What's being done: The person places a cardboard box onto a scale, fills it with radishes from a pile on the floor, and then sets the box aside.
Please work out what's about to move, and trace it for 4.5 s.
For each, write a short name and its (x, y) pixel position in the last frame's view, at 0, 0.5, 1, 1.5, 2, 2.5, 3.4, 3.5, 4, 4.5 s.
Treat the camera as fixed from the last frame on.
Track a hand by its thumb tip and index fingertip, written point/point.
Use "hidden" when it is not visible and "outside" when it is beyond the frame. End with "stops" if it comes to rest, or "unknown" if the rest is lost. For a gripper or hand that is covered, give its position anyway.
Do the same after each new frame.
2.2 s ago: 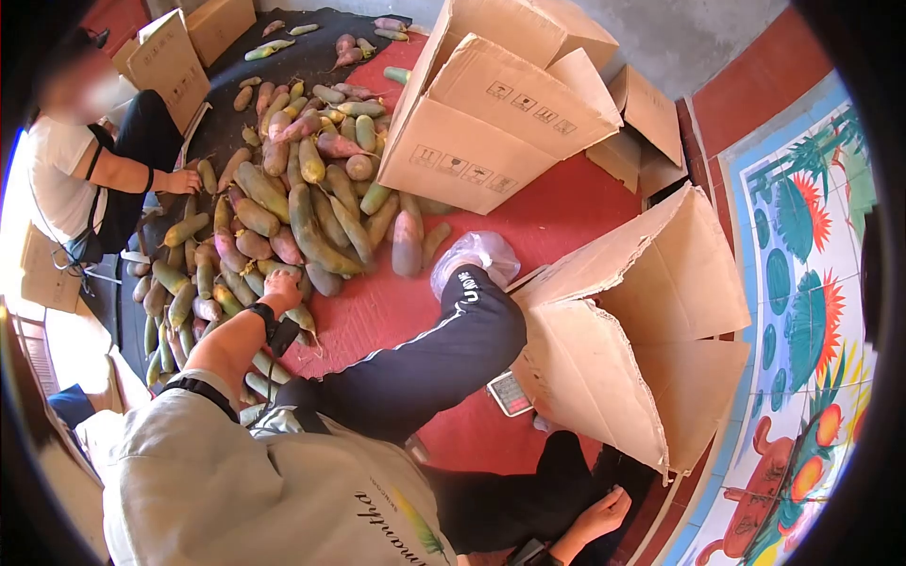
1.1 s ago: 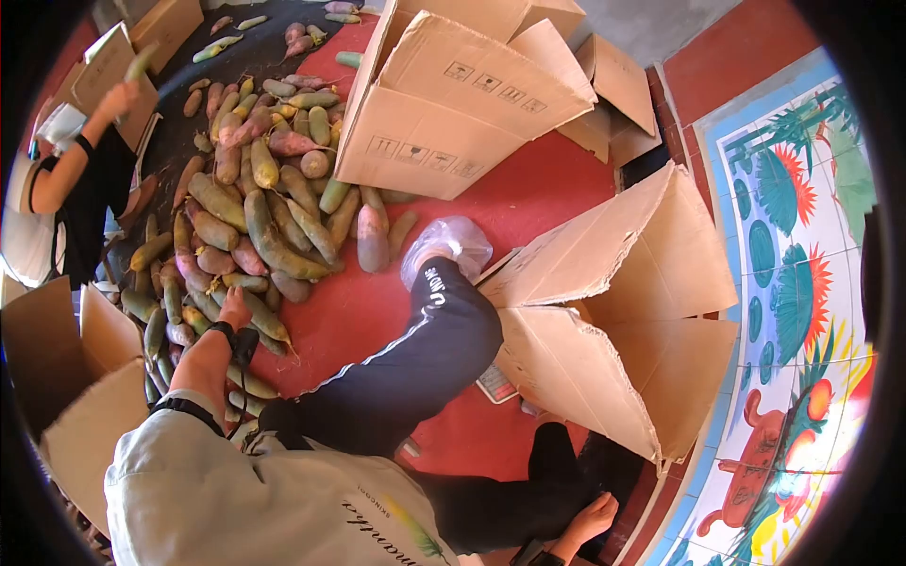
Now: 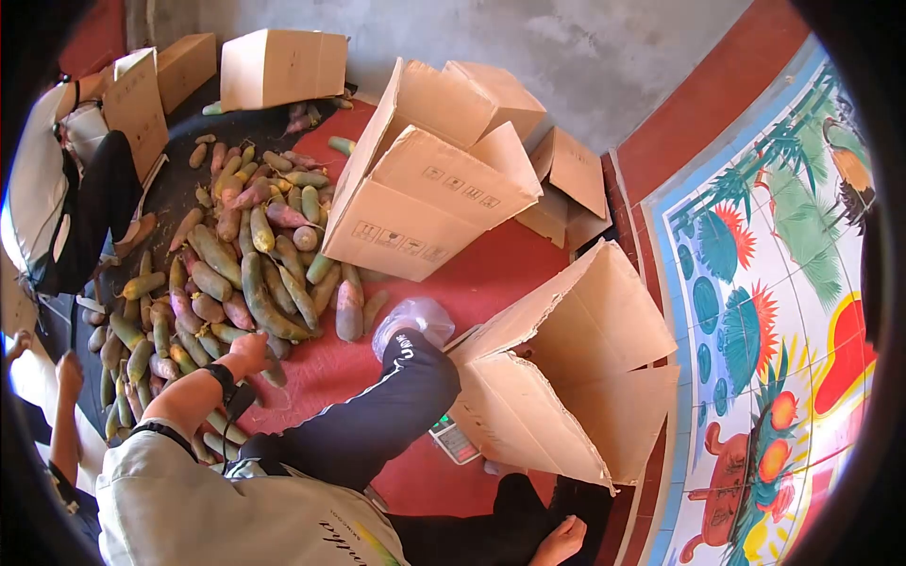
thick green radish: (266, 366) (378, 273) (566, 358) hidden hidden hidden hidden hidden hidden hidden
olive-brown tapered radish: (297, 296) (297, 296) (297, 296) (297, 296) (297, 296) (297, 296) (297, 296) (297, 296) (301, 310) (313, 327)
left hand: (268, 367)/(261, 342) (336, 278)/(327, 238) (545, 354)/(576, 318) (503, 365)/(538, 352) (343, 301)/(357, 281) (276, 403)/(278, 400) (300, 419)/(305, 411) (304, 370)/(311, 362) (278, 302)/(286, 288) (306, 328)/(295, 321)
right hand: (574, 516)/(573, 519) (574, 517)/(570, 520) (575, 521)/(572, 522) (574, 531)/(570, 533) (567, 550)/(559, 553) (566, 552)/(560, 554) (565, 546)/(566, 550) (565, 544)/(566, 549) (568, 542)/(562, 549) (569, 536)/(563, 543)

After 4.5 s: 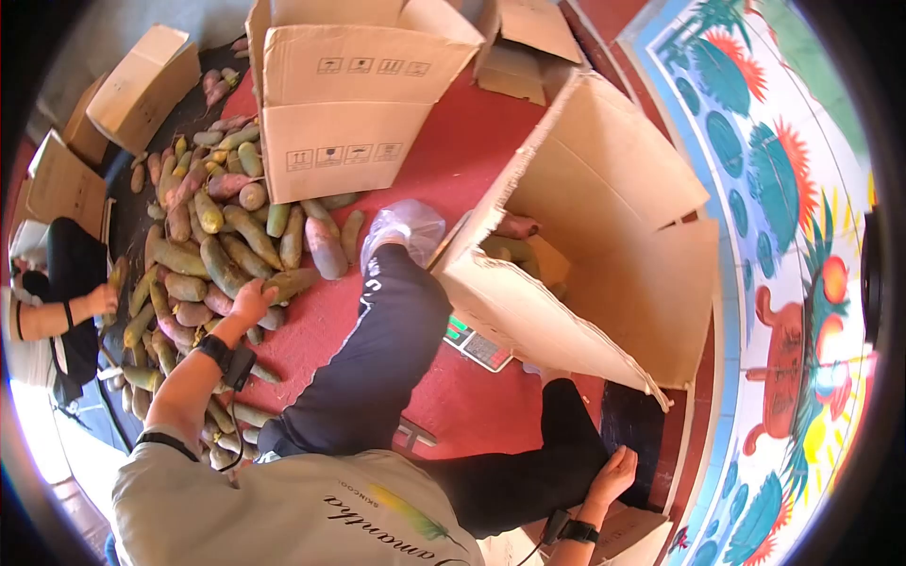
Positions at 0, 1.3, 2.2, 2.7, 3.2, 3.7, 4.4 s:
short grey-green radish: hidden hidden hidden hidden (270, 320) (282, 345) (282, 345)
left hand: (277, 290)/(266, 287) (508, 284)/(538, 236) (284, 311)/(280, 297) (282, 324)/(276, 300) (275, 341)/(273, 325) (231, 351)/(223, 334) (235, 389)/(236, 384)

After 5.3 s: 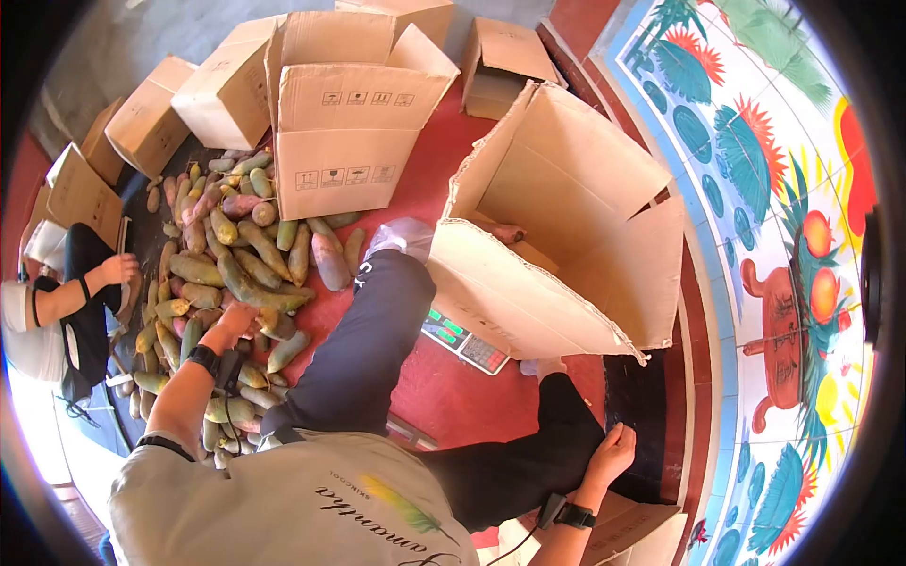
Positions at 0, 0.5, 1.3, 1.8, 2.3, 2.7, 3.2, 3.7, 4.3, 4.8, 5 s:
short yellow-green radish: (270, 321) (298, 295) (520, 237) hidden hidden hidden hidden hidden hidden hidden hidden
plump pink and grey radish: (336, 334) (336, 334) (336, 334) (336, 334) (336, 334) (336, 334) (336, 334) (349, 331) (321, 324) (321, 331) (315, 319)
left hand: (257, 314)/(259, 321) (275, 284)/(281, 294) (507, 214)/(493, 221) (395, 180)/(407, 181) (314, 305)/(313, 307) (318, 371)/(320, 363) (335, 357)/(326, 333) (345, 366)/(339, 350) (328, 357)/(320, 338) (329, 347)/(323, 335) (316, 331)/(309, 331)

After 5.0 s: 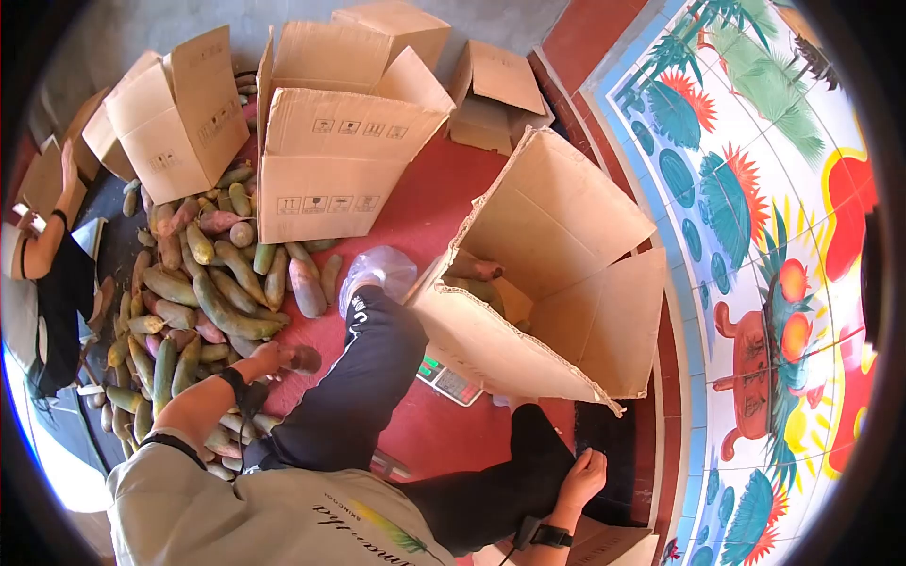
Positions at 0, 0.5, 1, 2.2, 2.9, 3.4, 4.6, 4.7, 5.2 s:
plump pink and grey radish: (299, 359) (325, 223) (557, 300) hidden hidden hidden hidden hidden hidden
left hand: (292, 360)/(285, 359) (254, 220)/(276, 232) (519, 255)/(507, 231) (524, 285)/(529, 267) (438, 297)/(455, 264) (319, 297)/(319, 280) (273, 392)/(274, 373) (262, 391)/(265, 374) (237, 369)/(233, 345)

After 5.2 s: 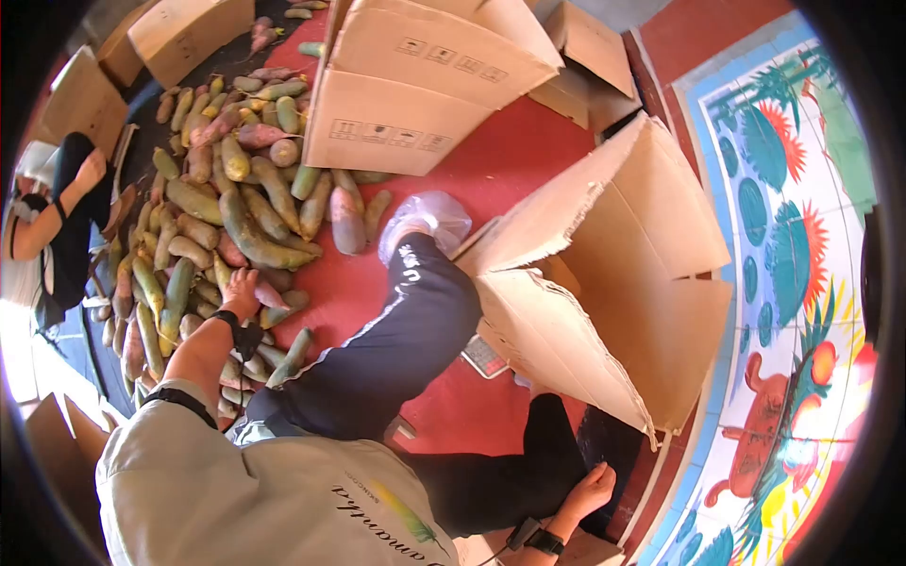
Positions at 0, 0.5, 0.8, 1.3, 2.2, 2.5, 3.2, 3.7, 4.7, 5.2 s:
long green radish: (290, 358) (290, 358) hidden hidden (337, 281) (665, 254) hidden hidden hidden hidden
left hand: (255, 299)/(255, 272) (298, 330)/(311, 307) (317, 355)/(329, 342) (314, 365)/(313, 346) (306, 255)/(301, 233) (347, 164)/(343, 106) (601, 317)/(658, 285) (371, 236)/(380, 202) (276, 330)/(281, 307) (243, 302)/(239, 281)

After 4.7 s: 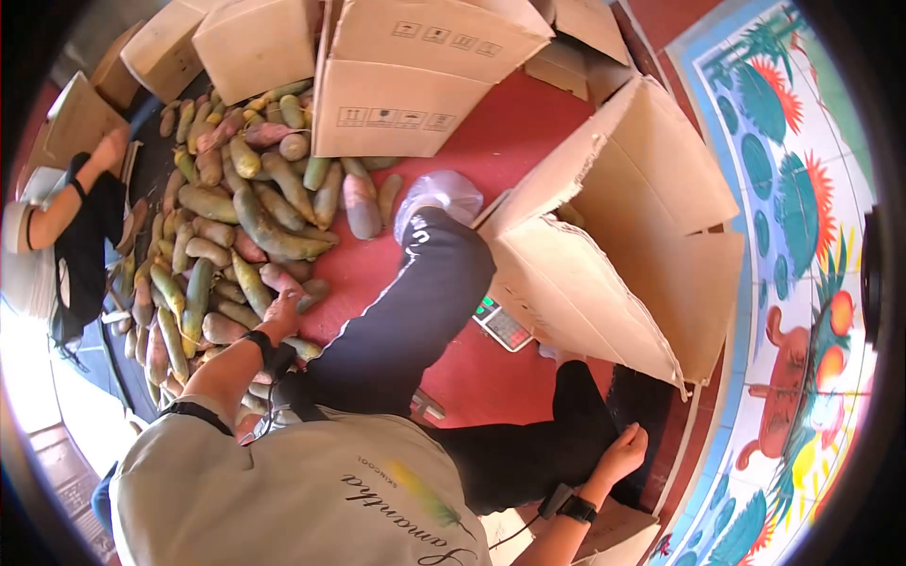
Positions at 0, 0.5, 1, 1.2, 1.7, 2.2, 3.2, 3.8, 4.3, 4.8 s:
pink radish with dark end: (280, 280) (280, 280) (280, 280) (285, 286) (295, 279) (423, 135) hidden hidden hidden hidden
left hand: (299, 319)/(302, 296) (264, 295)/(258, 275) (270, 292)/(274, 261) (269, 284)/(272, 266) (292, 289)/(276, 261) (387, 162)/(367, 114) (504, 222)/(531, 189) (293, 294)/(291, 283) (272, 302)/(272, 286) (319, 303)/(333, 282)

